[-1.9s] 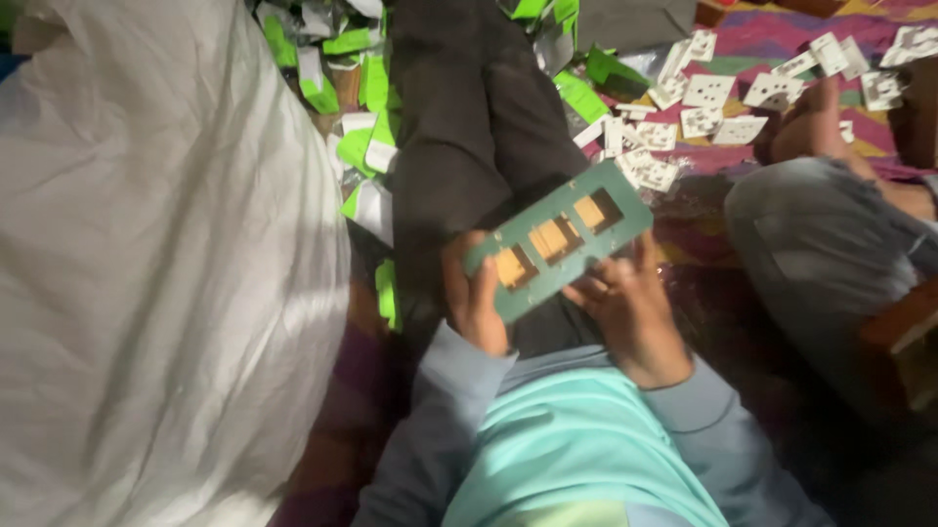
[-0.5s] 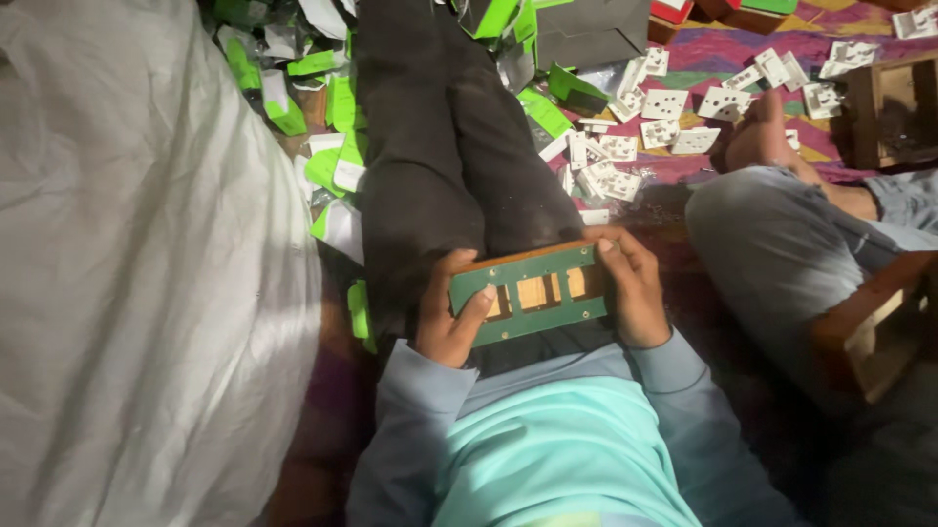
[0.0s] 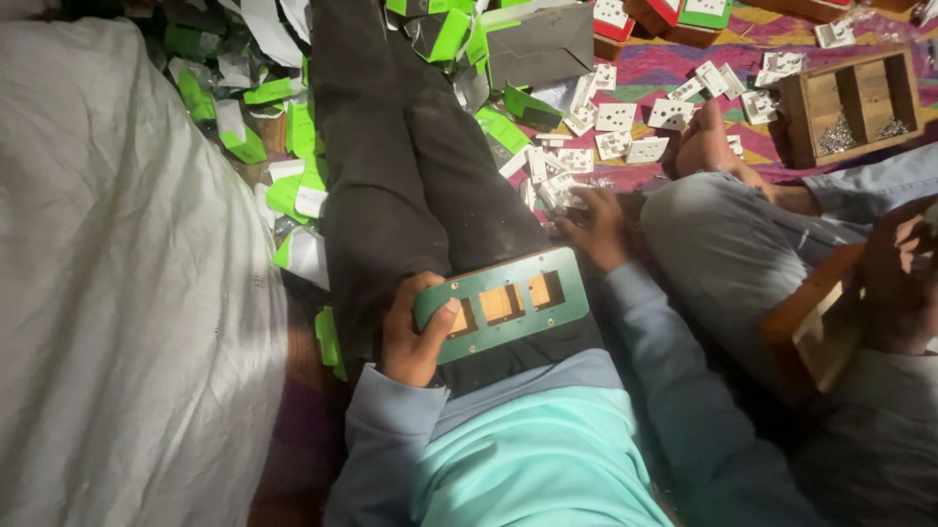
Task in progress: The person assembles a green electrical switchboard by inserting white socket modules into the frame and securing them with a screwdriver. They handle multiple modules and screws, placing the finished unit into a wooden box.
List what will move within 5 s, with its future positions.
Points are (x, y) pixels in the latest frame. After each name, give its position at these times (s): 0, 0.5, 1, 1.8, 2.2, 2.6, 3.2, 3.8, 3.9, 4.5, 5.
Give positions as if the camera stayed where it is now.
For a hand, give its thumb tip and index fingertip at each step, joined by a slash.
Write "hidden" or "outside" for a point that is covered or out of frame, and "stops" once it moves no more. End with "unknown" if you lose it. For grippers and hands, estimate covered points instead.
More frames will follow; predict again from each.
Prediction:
green three-slot faceplate: (501, 305) (503, 303) (508, 298) (506, 298) (501, 294) (489, 293) (482, 292) (467, 303) (459, 304) (540, 327) (499, 295)
wooden switchboard box: (500, 302) (501, 302) (506, 298) hidden hidden hidden hidden hidden hidden (400, 286) (399, 284)
white socket module: hidden hidden (582, 184) (482, 306) (473, 310) (447, 311) (444, 315) (434, 320) (429, 321) (497, 341) (467, 319)
left hand: (451, 307)/(448, 294) (456, 304)/(447, 282) (449, 295)/(449, 278) (449, 290)/(452, 276) (451, 301)/(445, 278) (430, 285)/(428, 270) (412, 287)/(416, 272) (454, 353)/(374, 278) (439, 352)/(354, 287) (493, 356)/(443, 298) (467, 326)/(441, 301)
right hand: (556, 220)/(571, 186) (557, 198)/(569, 156) (572, 191)/(588, 168) (491, 286)/(525, 303) (492, 291)/(514, 312) (459, 296)/(480, 308) (459, 346)/(449, 287) (455, 361)/(429, 275) (444, 363)/(420, 275) (524, 376)/(503, 303) (610, 299)/(611, 279)

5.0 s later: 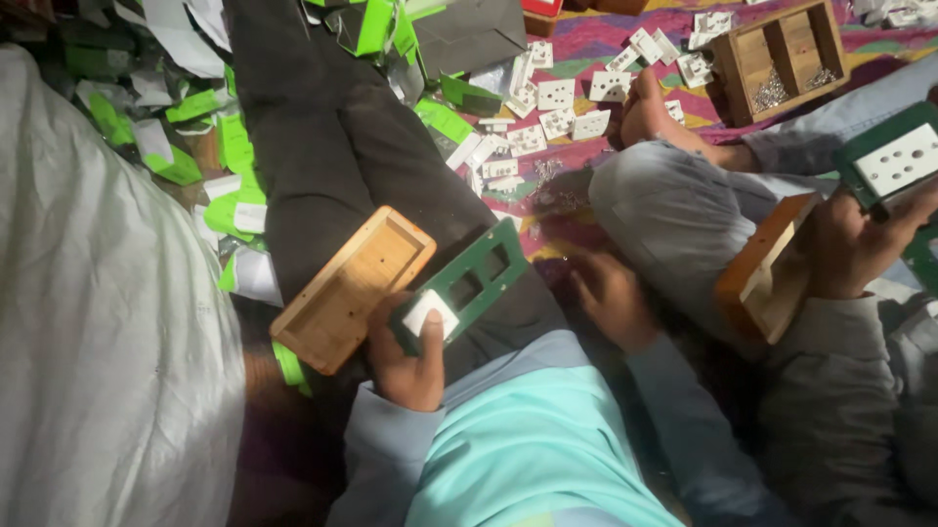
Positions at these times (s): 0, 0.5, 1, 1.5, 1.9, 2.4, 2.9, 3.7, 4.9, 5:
green three-slot faceplate: (459, 287) (440, 277) (456, 296) (483, 301) (487, 301) (484, 300) (486, 311) (424, 378) (503, 441) (502, 440)
white socket module: (429, 316) (413, 315) (421, 321) (446, 316) (450, 316) (451, 315) (450, 323) (423, 363) (481, 377) (481, 376)
left hand: (430, 323)/(400, 300) (419, 316)/(400, 298) (420, 318)/(394, 295) (450, 310)/(427, 278) (453, 310)/(432, 281) (453, 310)/(432, 280) (458, 317)/(431, 299) (408, 355)/(411, 325) (474, 380)/(484, 353) (474, 378)/(485, 353)
right hand: (576, 275)/(574, 255) (630, 187)/(630, 162) (618, 190)/(618, 174) (560, 228)/(563, 219) (512, 286)/(507, 276) (464, 307)/(460, 298) (482, 316)/(488, 286) (606, 253)/(601, 255) (494, 374)/(487, 361) (495, 375)/(487, 361)

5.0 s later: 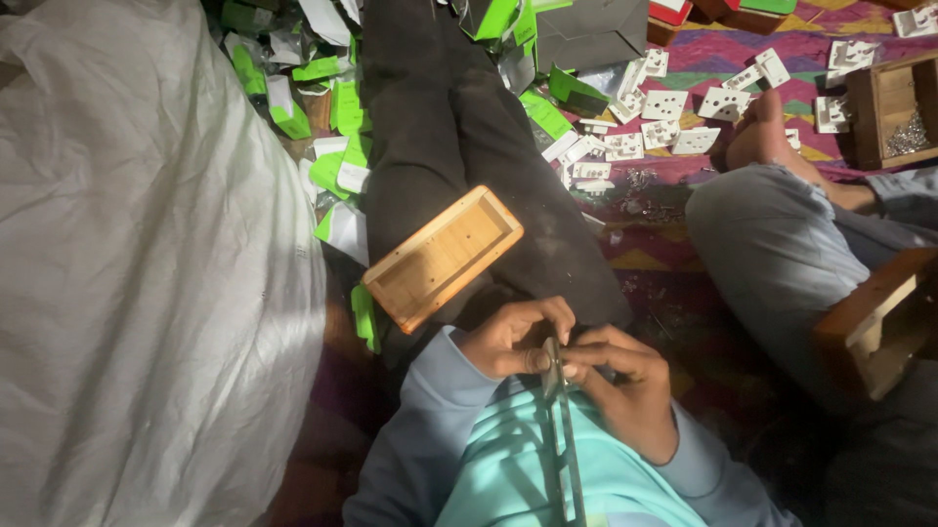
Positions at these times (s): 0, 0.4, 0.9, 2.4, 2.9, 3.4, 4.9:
green three-slot faceplate: (564, 432) (557, 411) (556, 385) (536, 351) (550, 351) (539, 355) (502, 340)
left hand: (550, 366)/(561, 344) (560, 365)/(554, 343) (560, 370)/(555, 353) (535, 340)/(549, 331) (548, 343)/(557, 326) (537, 359)/(544, 333) (517, 329)/(513, 324)
right hand: (564, 369)/(559, 354) (559, 356)/(563, 359) (560, 360)/(566, 364) outside outside outside (529, 343)/(535, 343)

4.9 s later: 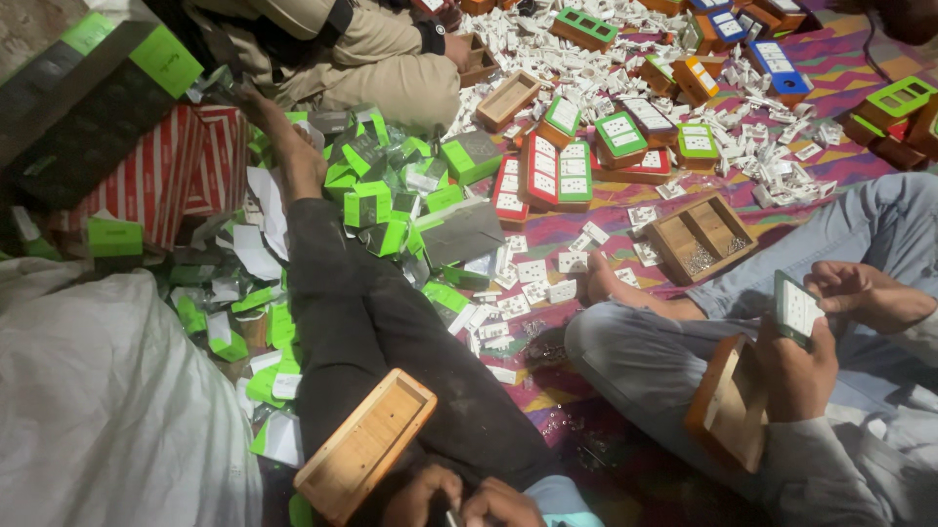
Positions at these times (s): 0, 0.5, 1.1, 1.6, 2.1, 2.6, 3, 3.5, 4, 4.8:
green three-slot faceplate: (447, 517) outside outside (453, 455) (442, 426) (442, 425) (446, 425) stops
white socket module: hidden hidden hidden (460, 515) (460, 469) (458, 470) (461, 471) (461, 470) (463, 473) (467, 476)
left hand: (462, 501)/(458, 496) (359, 402)/(372, 396) (348, 385)/(369, 367) (444, 491)/(451, 479) (466, 470)/(439, 424) (461, 470)/(434, 421) (465, 467)/(437, 420) (465, 468)/(436, 418) (468, 468)/(437, 419) (484, 482)/(440, 434)
right hand: (467, 511)/(474, 509) (479, 505)/(493, 512) (618, 372)/(617, 362) (616, 340)/(612, 339) (512, 349)/(517, 354) (513, 333)/(517, 340) (539, 354)/(539, 347) (535, 367)/(537, 358) (509, 475)/(508, 460) (507, 488)/(499, 454)

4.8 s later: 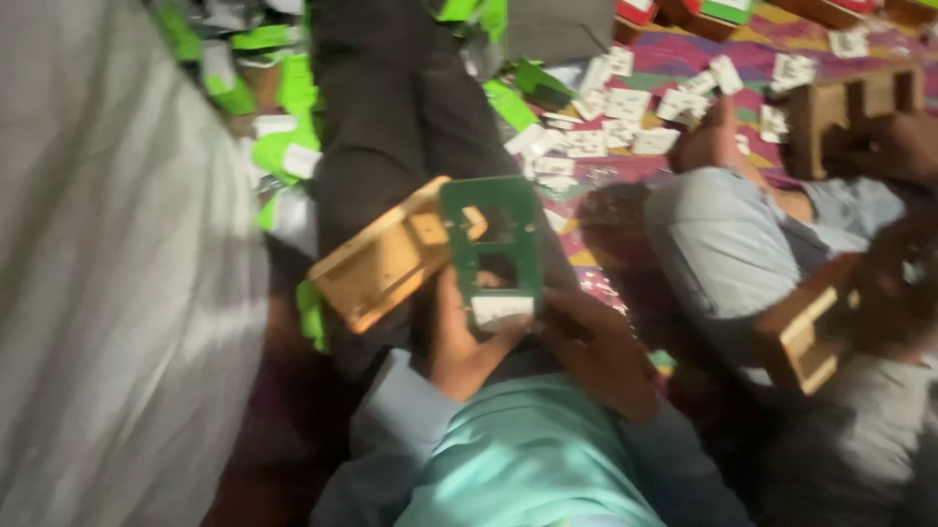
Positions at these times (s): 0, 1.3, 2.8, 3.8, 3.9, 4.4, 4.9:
green three-slot faceplate: (494, 256) (462, 265) (459, 264) (466, 257) (471, 259) (477, 259) (481, 263)
white socket module: (501, 310) (465, 324) (463, 315) (467, 315) stops
left hand: (519, 322)/(479, 260) (450, 329)/(453, 237) (451, 316)/(454, 236) (453, 314)/(451, 236) (456, 319)/(460, 236) (463, 319)/(466, 242) (468, 324)/(466, 240)
right hand: (539, 332)/(539, 298) (587, 291)/(589, 291) (592, 285)/(598, 282) (505, 326)/(503, 322) (497, 324)/(495, 318) (493, 324)/(492, 316) (497, 306)/(485, 295)

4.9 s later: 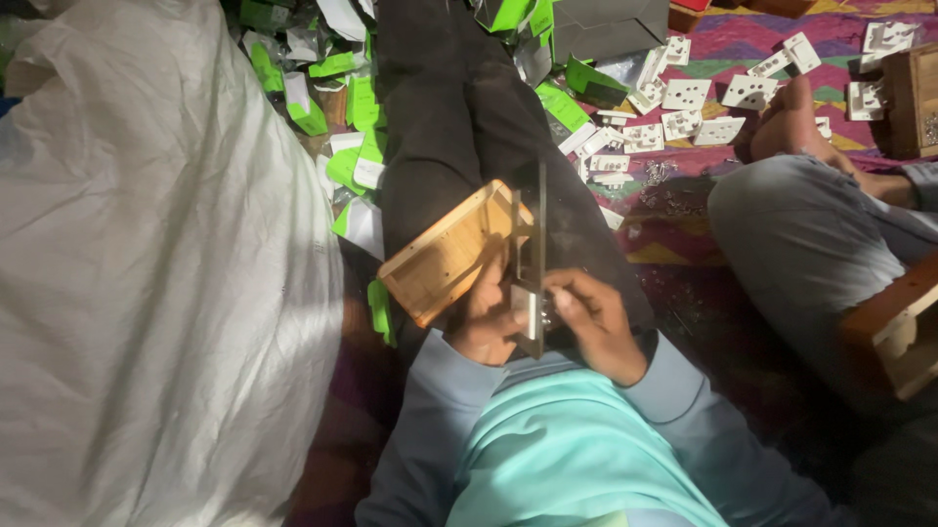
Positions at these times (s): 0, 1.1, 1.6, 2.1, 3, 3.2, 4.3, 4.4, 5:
green three-slot faceplate: (536, 261) (537, 244) (545, 253) (546, 254) (579, 267) (601, 282) (597, 274) stops
white socket module: (529, 313) (547, 303) (551, 308) (549, 310) (552, 296) stops
narrow white switch module: (611, 218) (611, 218) (611, 218) (611, 218) (715, 231) (666, 308) (572, 285) stops
left hand: (524, 319)/(521, 239) (553, 308)/(531, 232) (557, 317)/(534, 233) (552, 314)/(536, 236) (555, 309)/(554, 245) (561, 310)/(582, 254) (580, 310)/(552, 262) stops
right hand: (553, 303)/(541, 292) (579, 288)/(565, 290) (581, 294)/(567, 295) (572, 307)/(563, 300) (715, 234)/(715, 220) (660, 304)/(658, 279) (662, 232)/(653, 225) (661, 197)/(643, 195) (637, 188)/(642, 188)

